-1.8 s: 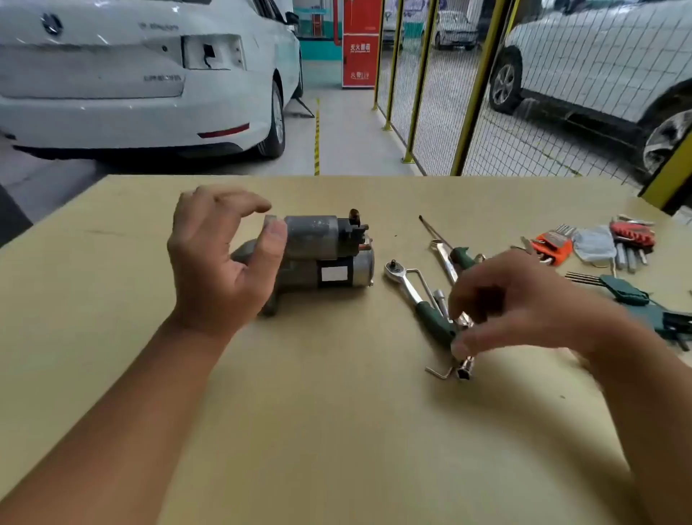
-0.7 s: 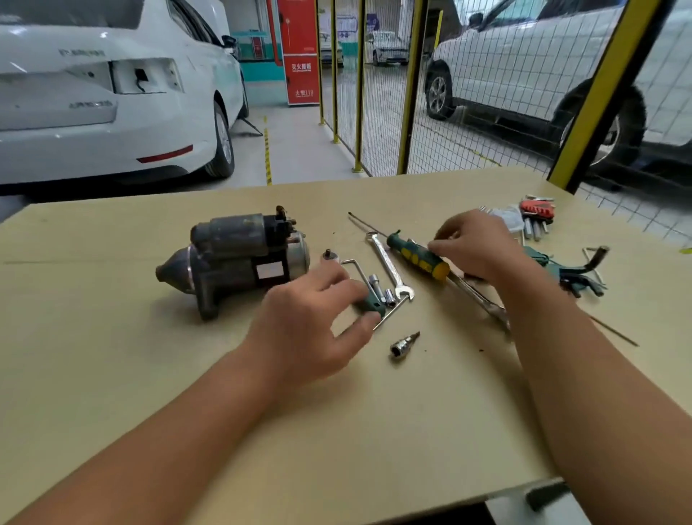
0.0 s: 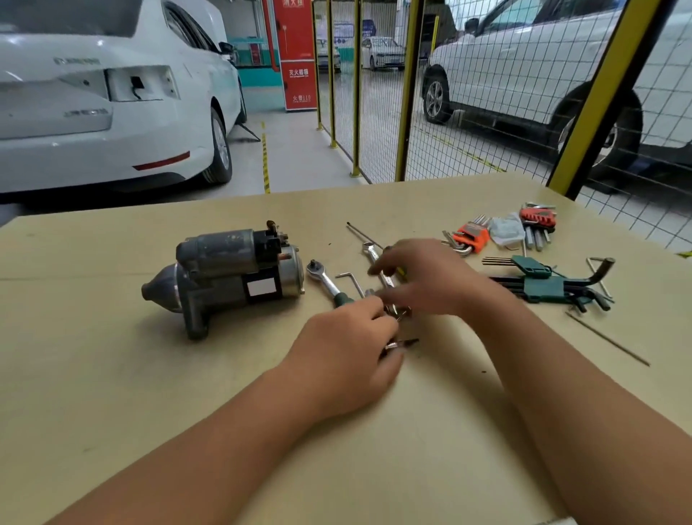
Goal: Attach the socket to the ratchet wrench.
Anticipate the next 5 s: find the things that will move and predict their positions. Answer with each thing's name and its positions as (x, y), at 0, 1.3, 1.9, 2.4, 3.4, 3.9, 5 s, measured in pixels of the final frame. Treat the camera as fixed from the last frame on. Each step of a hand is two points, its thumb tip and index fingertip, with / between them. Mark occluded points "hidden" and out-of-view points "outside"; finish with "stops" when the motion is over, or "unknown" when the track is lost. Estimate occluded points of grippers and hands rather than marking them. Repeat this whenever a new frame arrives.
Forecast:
ratchet wrench with dark green handle: (338, 297) (321, 312) stops
steel socket extension bar: (371, 294) (336, 279) hidden hidden (314, 256) (322, 257) (129, 213)
small chrome socket: hidden hidden hidden (521, 330) (351, 225) (332, 237) (135, 196)
chrome socket with black bit: (398, 345) (377, 361) stops
left hand: (405, 342)/(386, 337) (324, 272)/(330, 267) (406, 312)/(386, 316) (344, 285)/(336, 297) (313, 260)/(323, 251) (315, 260)/(328, 258) (119, 212)/(126, 221)
right hand: (370, 288)/(368, 272) (364, 271)/(364, 269) (517, 351)/(514, 326) (504, 345)/(503, 321) (351, 229)/(343, 215) (334, 242)/(326, 231) (292, 274)/(308, 225)

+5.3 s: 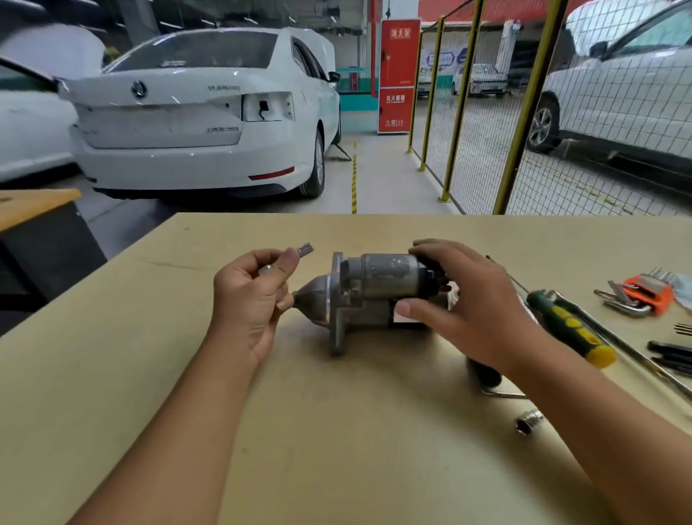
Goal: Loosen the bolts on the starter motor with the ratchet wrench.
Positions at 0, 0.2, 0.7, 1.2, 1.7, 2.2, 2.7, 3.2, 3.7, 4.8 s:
grey metal starter motor: (370, 294) (375, 296) (385, 305) (379, 299) (404, 315) (418, 313) (411, 304) (389, 287) (392, 267) (378, 300)
steel socket extension bar: (283, 260) (268, 259) (305, 265) (291, 279) (329, 281) (353, 284) (357, 299) (357, 280) (434, 285) (457, 307)
small chrome socket: (305, 250) (291, 247) (316, 258) (338, 263) (364, 270) (394, 278) (393, 284) (379, 259) (443, 276) (440, 303)
left hand: (295, 254)/(286, 260) (276, 242)/(278, 263) (294, 244)/(305, 283) (319, 247)/(306, 288) (354, 261)/(339, 289) (375, 274)/(376, 279) (387, 289)/(379, 288) (369, 267)/(376, 259) (431, 301)/(428, 285) (371, 318)/(388, 261)
right hand: (399, 307)/(409, 250) (405, 315)/(421, 268) (431, 339)/(445, 289) (425, 307)/(431, 243) (409, 360)/(407, 270) (447, 376)/(425, 275) (418, 357)/(425, 284) (407, 315)/(417, 252) (430, 284)/(429, 310) (441, 307)/(444, 313)

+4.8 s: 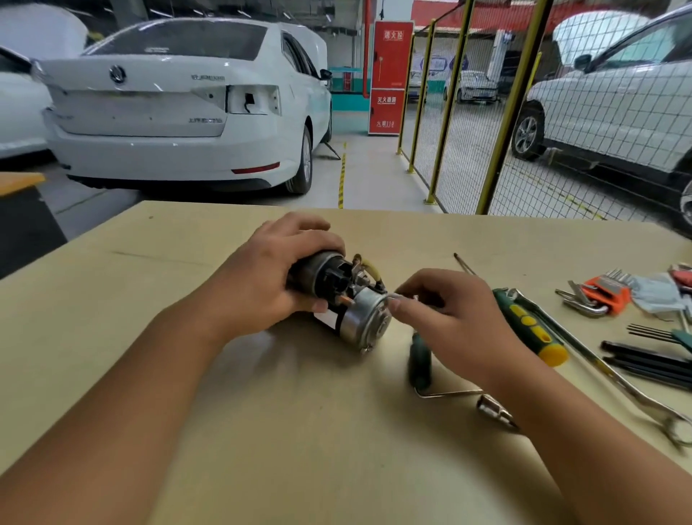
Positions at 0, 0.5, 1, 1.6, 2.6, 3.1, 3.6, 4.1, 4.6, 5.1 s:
grey metal starter motor: (330, 292) (332, 295) (334, 298) (319, 317) (314, 296) (316, 285) (315, 284) (304, 269) (296, 266) (294, 265)
steel socket extension bar: (409, 301) (410, 304) (405, 310) hidden (383, 333) (396, 325) (394, 324) (392, 318) stops
small chrome socket: (391, 297) (389, 303) (384, 307) hidden (368, 333) (381, 324) (382, 322) (377, 317) (371, 311) (368, 312)
left hand: (323, 311)/(342, 251) (374, 327)/(351, 252) (365, 289)/(341, 261) (367, 288)/(341, 271) (339, 357)/(335, 267) (350, 340)/(320, 234) (348, 339)/(317, 237) (393, 323)/(387, 310) (377, 325)/(372, 313) (372, 327)/(368, 316)
right hand: (392, 301)/(396, 306) (393, 301)/(398, 310) (392, 311)/(390, 318) (391, 299)/(387, 305) (373, 341)/(397, 340) (386, 321)/(395, 332) (383, 323)/(392, 330) (396, 311)/(385, 303) (481, 312)/(507, 308) (420, 301)/(448, 327)

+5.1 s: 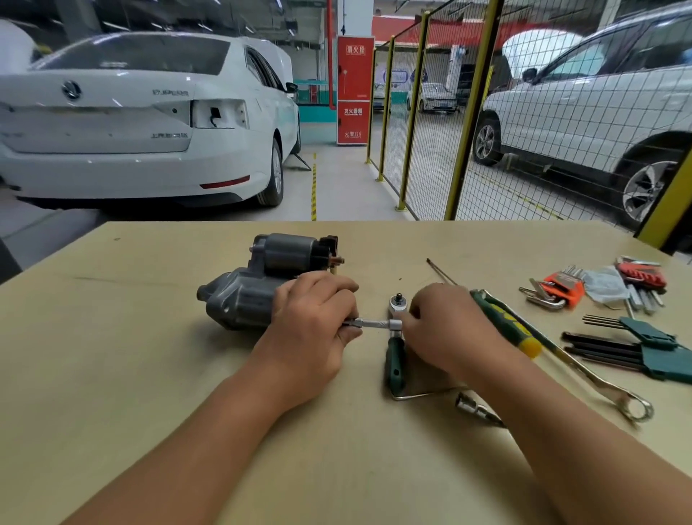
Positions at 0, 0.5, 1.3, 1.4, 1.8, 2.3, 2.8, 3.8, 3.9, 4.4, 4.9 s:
grey metal starter motor: (272, 281) (274, 283) (272, 282) (272, 282) (270, 282) (270, 282) (264, 279) (263, 270) stops
ratchet wrench with dark green handle: (396, 344) (458, 319) (477, 369) (470, 373) (472, 368) (457, 383) (425, 378) (374, 347) (380, 358) (404, 394) (410, 386)
steel socket extension bar: (374, 324) (373, 323) (375, 322) (374, 322) (374, 318) (373, 320) (361, 307) (340, 280) (339, 283) (349, 300) (381, 290)
small chrome socket: (348, 322) (348, 322) (348, 321) (347, 321) (346, 320) (345, 321) (335, 314) hidden hidden (318, 308) (357, 290)
left hand: (352, 336)/(349, 326) (350, 334)/(348, 323) (350, 333)/(348, 325) (349, 333)/(347, 325) (349, 331)/(348, 322) (350, 334)/(346, 324) (344, 324)/(337, 316) (309, 287)/(318, 288) (309, 281)/(324, 304) (341, 322)/(318, 272) (291, 331)/(315, 207)
right hand: (397, 307)/(425, 331) (430, 300)/(418, 300) (414, 333)/(412, 327) (411, 340)/(410, 338) (415, 330)/(420, 332) (406, 325)/(415, 334) (383, 312)/(401, 306) (361, 291)/(375, 279) (356, 294)/(375, 280) (370, 283)/(375, 269) (387, 282)/(391, 288)

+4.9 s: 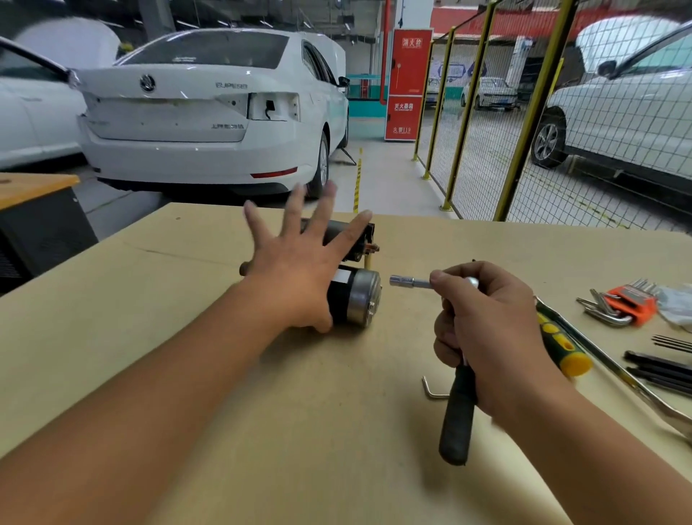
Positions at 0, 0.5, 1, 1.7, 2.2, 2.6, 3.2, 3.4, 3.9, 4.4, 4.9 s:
grey metal starter motor: (330, 276) (344, 252) (334, 234) (344, 257) (341, 282) (330, 270) (248, 269) (236, 287) (257, 298) (246, 287) (252, 300)
ratchet wrench with dark green handle: (465, 371) (484, 353) (480, 348) (438, 386) (430, 377) (449, 372) (422, 370) (429, 386) (426, 384) (429, 382) (431, 380)
steel socket extension bar: (426, 284) (451, 266) (446, 243) (425, 284) (428, 281) (429, 282) (371, 274) (369, 282) (378, 275) (358, 270) (382, 284)
small chrome socket: (401, 281) (426, 260) (420, 235) (402, 263) (408, 263) (410, 277) (350, 269) (345, 278) (352, 273) (343, 271) (354, 279)
left hand: (331, 317)/(364, 196) (352, 307)/(367, 237) (391, 285)/(341, 219) (326, 268)/(313, 172) (353, 282)/(350, 251) (341, 275)/(339, 248) (291, 309)/(257, 266) (296, 345)/(269, 232) (299, 351)/(287, 235) (284, 348)/(283, 236) (286, 349)/(286, 238)
right hand: (433, 277)/(436, 282) (460, 260)/(462, 264) (458, 243)/(468, 254) (403, 286)/(412, 298) (414, 293)/(422, 295) (431, 279)/(434, 284) (372, 270)/(392, 280) (364, 282)/(388, 291) (362, 259)/(374, 274) (344, 277)/(370, 271) (365, 273)/(390, 288)

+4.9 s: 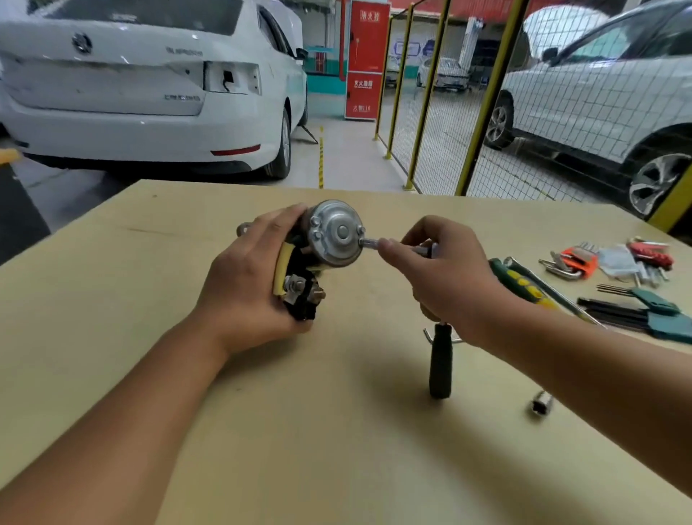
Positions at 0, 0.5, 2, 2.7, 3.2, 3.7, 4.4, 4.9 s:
grey metal starter motor: (314, 254) (312, 250) (317, 246) (325, 244) (329, 250) stops
ratchet wrench with dark green handle: (441, 325) (428, 275) (415, 219) (457, 303) (463, 276) (471, 277) (466, 285) (416, 223)
steel socket extension bar: (395, 247) (380, 220) (386, 222) (385, 255) (405, 211) (402, 217) (397, 218) (394, 226)
small chrome socket: (369, 244) (365, 222) (369, 224) (367, 268) (382, 216) (382, 223) (377, 224) (378, 230)
silver L-shaped hex key: (454, 341) (469, 324) (471, 317) stops
left hand: (312, 309)/(303, 208) (310, 304)/(295, 205) (323, 295)/(296, 202) (336, 292)/(303, 202) (338, 297)/(308, 206) (336, 296)/(306, 207) (335, 295)/(308, 204) (329, 300)/(309, 205)
right hand: (380, 237)/(400, 251) (376, 209)/(385, 223) (377, 222)/(397, 219) (367, 249)/(384, 253) (394, 207)/(411, 213) (392, 210)/(408, 217) (386, 212)/(405, 217) (381, 229)/(387, 221)

